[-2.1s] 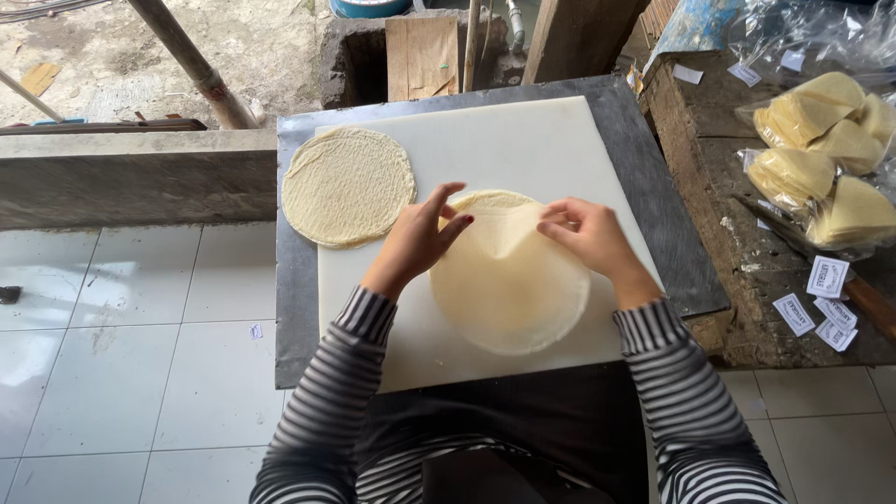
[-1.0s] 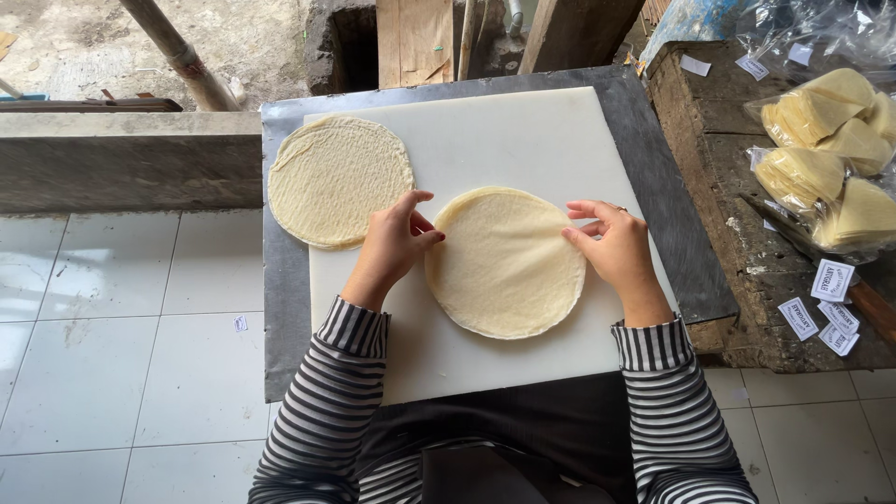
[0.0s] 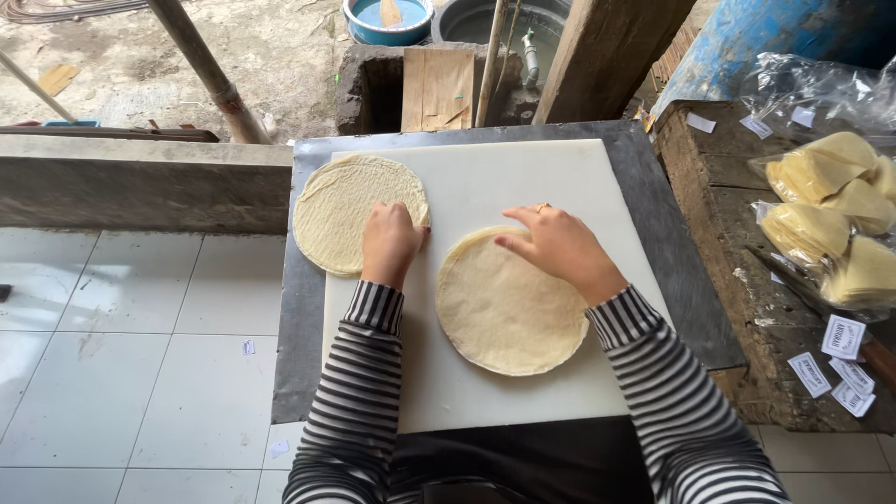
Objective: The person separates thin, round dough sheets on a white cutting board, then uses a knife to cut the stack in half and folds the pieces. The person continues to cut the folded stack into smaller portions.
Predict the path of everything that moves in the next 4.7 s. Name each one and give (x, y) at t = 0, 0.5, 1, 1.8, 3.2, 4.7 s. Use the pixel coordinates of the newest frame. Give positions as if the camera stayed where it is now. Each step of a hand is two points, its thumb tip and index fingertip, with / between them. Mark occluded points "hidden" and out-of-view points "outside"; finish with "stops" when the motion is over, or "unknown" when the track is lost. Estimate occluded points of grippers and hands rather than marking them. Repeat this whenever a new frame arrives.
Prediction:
stack of round dough sheets: (357, 211) (346, 200) (400, 206) (416, 193) (510, 149) (475, 194)
thin round dough sheet: hidden hidden hidden (381, 205) (455, 177) (455, 232)
left hand: (429, 227)/(406, 220) (377, 184)/(373, 189) (422, 191)/(421, 186) (408, 190)/(415, 171) (393, 180)/(382, 173) (418, 164)/(423, 168)
right hand: (500, 241)/(511, 216) (507, 216)/(508, 204) (441, 187)/(434, 188) (451, 183)/(444, 171) (535, 110)/(522, 88) (454, 124)/(470, 110)

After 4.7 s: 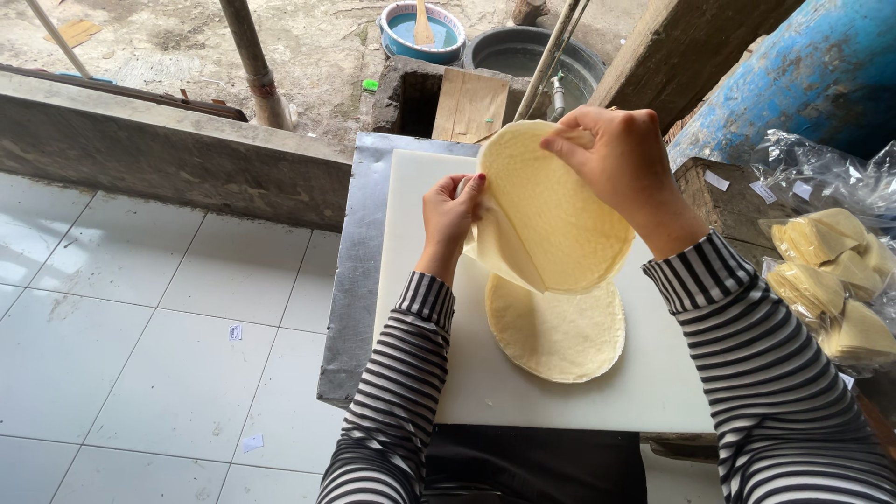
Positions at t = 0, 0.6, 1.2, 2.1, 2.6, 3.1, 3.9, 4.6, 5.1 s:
stack of round dough sheets: (554, 206) (592, 145) (738, 82) (432, 210) stops
thin round dough sheet: (498, 244) (507, 196) (497, 198) (477, 295) (579, 278) (558, 297) (562, 297) (555, 302) (555, 302)
left hand: (477, 175)/(479, 179) (459, 166)/(464, 168) (436, 160)/(443, 163) (486, 237)/(495, 241) (557, 212)/(572, 201) (508, 332)/(514, 334) (502, 344)/(500, 341) (481, 318)/(470, 291) (455, 245)/(453, 244)
right hand: (544, 142)/(559, 132) (641, 74)/(655, 82) outside/(853, 2) (559, 213)/(484, 204) (620, 257)/(621, 254) (586, 338)/(586, 332) (583, 354)/(581, 349) (510, 346)/(520, 294) (517, 348)/(527, 297)

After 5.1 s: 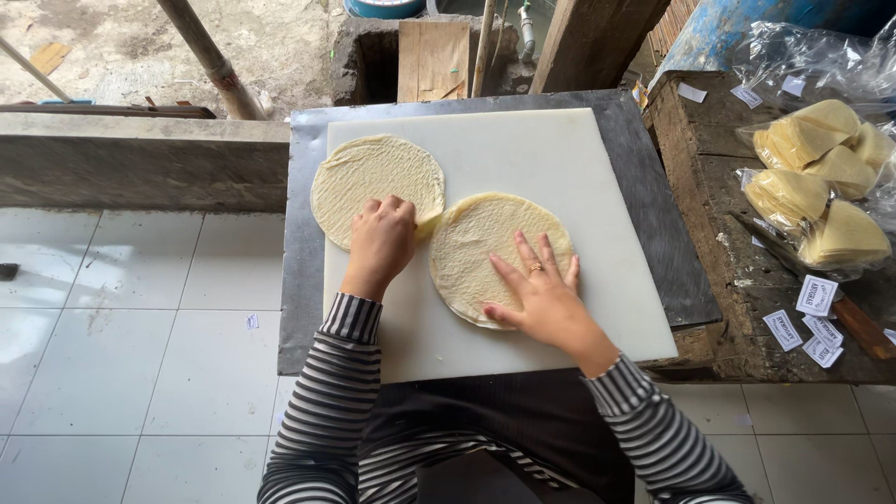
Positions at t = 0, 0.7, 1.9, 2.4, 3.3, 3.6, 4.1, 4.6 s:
stack of round dough sheets: (377, 190) (397, 173) (408, 172) (439, 190) (319, 151) (305, 158) (286, 158) (372, 176)
thin round dough sheet: hidden hidden (463, 177) (468, 190) (433, 169) (449, 171) (543, 145) (479, 211)
left hand: (408, 221)/(406, 220) (435, 187)/(438, 191) (414, 179)/(411, 143) (439, 203)/(447, 164) (277, 164)/(261, 120) (254, 169)/(230, 121) (314, 161)/(308, 129) (466, 207)/(468, 178)
right hand: (483, 313)/(491, 260) (431, 176)/(451, 174) (488, 152)/(479, 157) (469, 155)/(464, 155) (481, 150)/(478, 151) (503, 137)/(500, 141) (558, 108)/(547, 104) (484, 179)/(472, 183)

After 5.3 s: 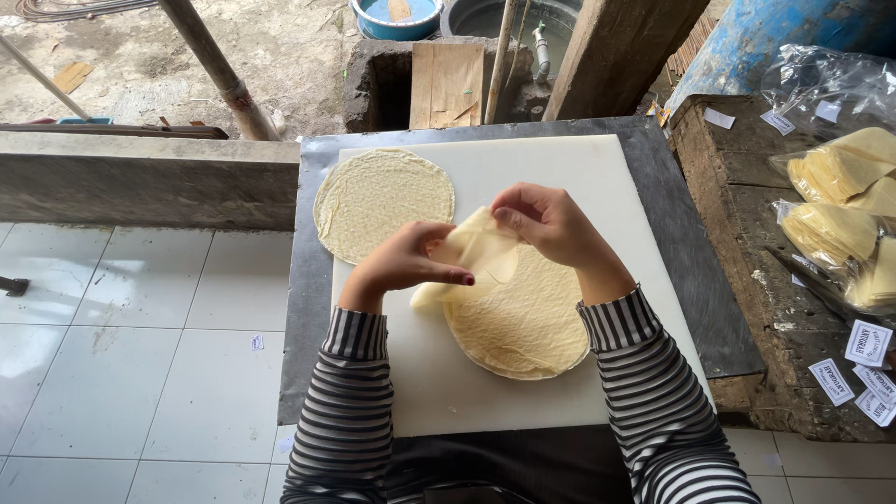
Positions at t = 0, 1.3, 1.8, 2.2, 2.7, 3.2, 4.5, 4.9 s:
thin round dough sheet: (469, 258) (551, 275) (529, 276) (526, 288) (547, 318) (524, 305) (524, 298) (521, 298)
left hand: (472, 278)/(470, 247) (533, 215)/(535, 211) (496, 335)/(499, 330) (489, 348)/(500, 341) (510, 330)/(510, 320) (491, 245)/(482, 244) (506, 308)/(518, 250) (476, 286)/(461, 239)
right hand: (499, 215)/(493, 214) (578, 213)/(573, 204) (559, 336)/(551, 327) (567, 345)/(557, 336) (609, 336)/(614, 328) (559, 254)/(566, 250) (561, 246)/(571, 239) (559, 247)/(566, 243)

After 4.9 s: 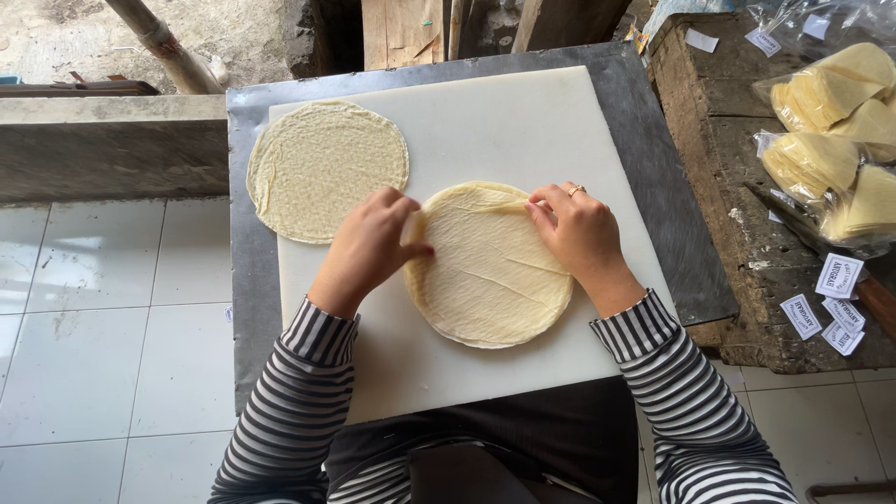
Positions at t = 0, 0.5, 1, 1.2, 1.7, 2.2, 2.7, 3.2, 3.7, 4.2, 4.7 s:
left hand: (440, 258)/(420, 206) (414, 244)/(399, 241) (418, 250)/(407, 248) (416, 256)/(408, 245) (429, 234)/(423, 220) (512, 293)/(482, 207) (520, 326)/(524, 254) (518, 296)/(492, 217) (511, 309)/(474, 216) (439, 231)/(405, 178) (389, 191)/(378, 184)
right hand: (529, 207)/(537, 202) (531, 207)/(537, 201) (534, 214)/(543, 196) (534, 221)/(541, 197) (533, 223)/(541, 210) (505, 204)/(513, 192) (500, 194)/(509, 190) (503, 204)/(488, 196) (478, 277)/(467, 204) (480, 308)/(457, 236) (528, 192)/(539, 155)

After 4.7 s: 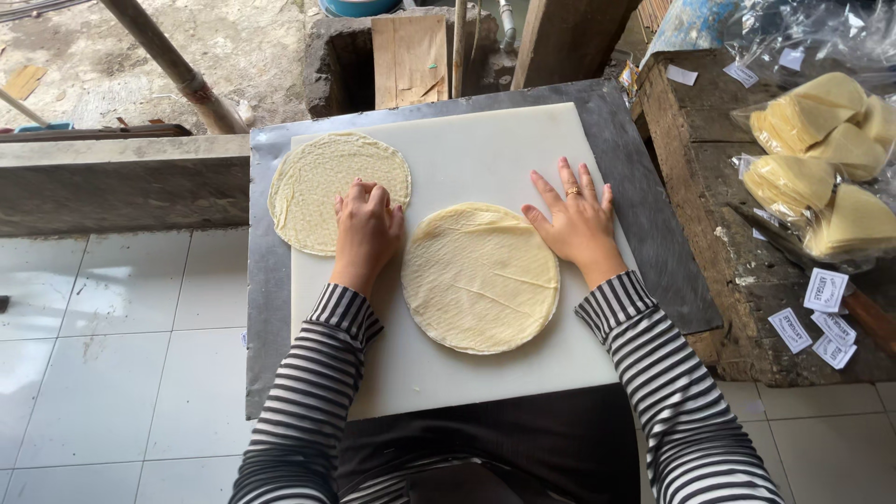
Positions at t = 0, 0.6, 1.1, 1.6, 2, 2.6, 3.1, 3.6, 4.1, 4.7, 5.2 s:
stack of round dough sheets: (339, 193) (339, 193) (339, 193) (337, 193) (382, 182) (381, 183) (382, 188) (391, 184) (398, 193) (416, 166) (487, 133)
thin round dough sheet: hidden hidden hidden hidden hidden hidden hidden (378, 191) (378, 198) (341, 168) (266, 185)
left hand: (397, 210)/(386, 204) (400, 208)/(395, 211) (407, 200)/(400, 198) (404, 182)/(396, 182) (436, 192)/(422, 191) (426, 193)/(413, 189) (409, 188)/(410, 193) (409, 188)/(418, 168) (419, 196)/(422, 175) (313, 167)/(308, 144) (213, 201)/(202, 167)
right hand: (525, 211)/(536, 177) (507, 174)/(509, 161) (441, 179)/(434, 181) (433, 181)/(426, 174) (448, 169)/(430, 173) (441, 177)/(429, 176) (433, 182)/(425, 177) (432, 179)/(429, 175) (439, 173)/(438, 162) (452, 150)/(438, 151) (545, 85)/(534, 84)

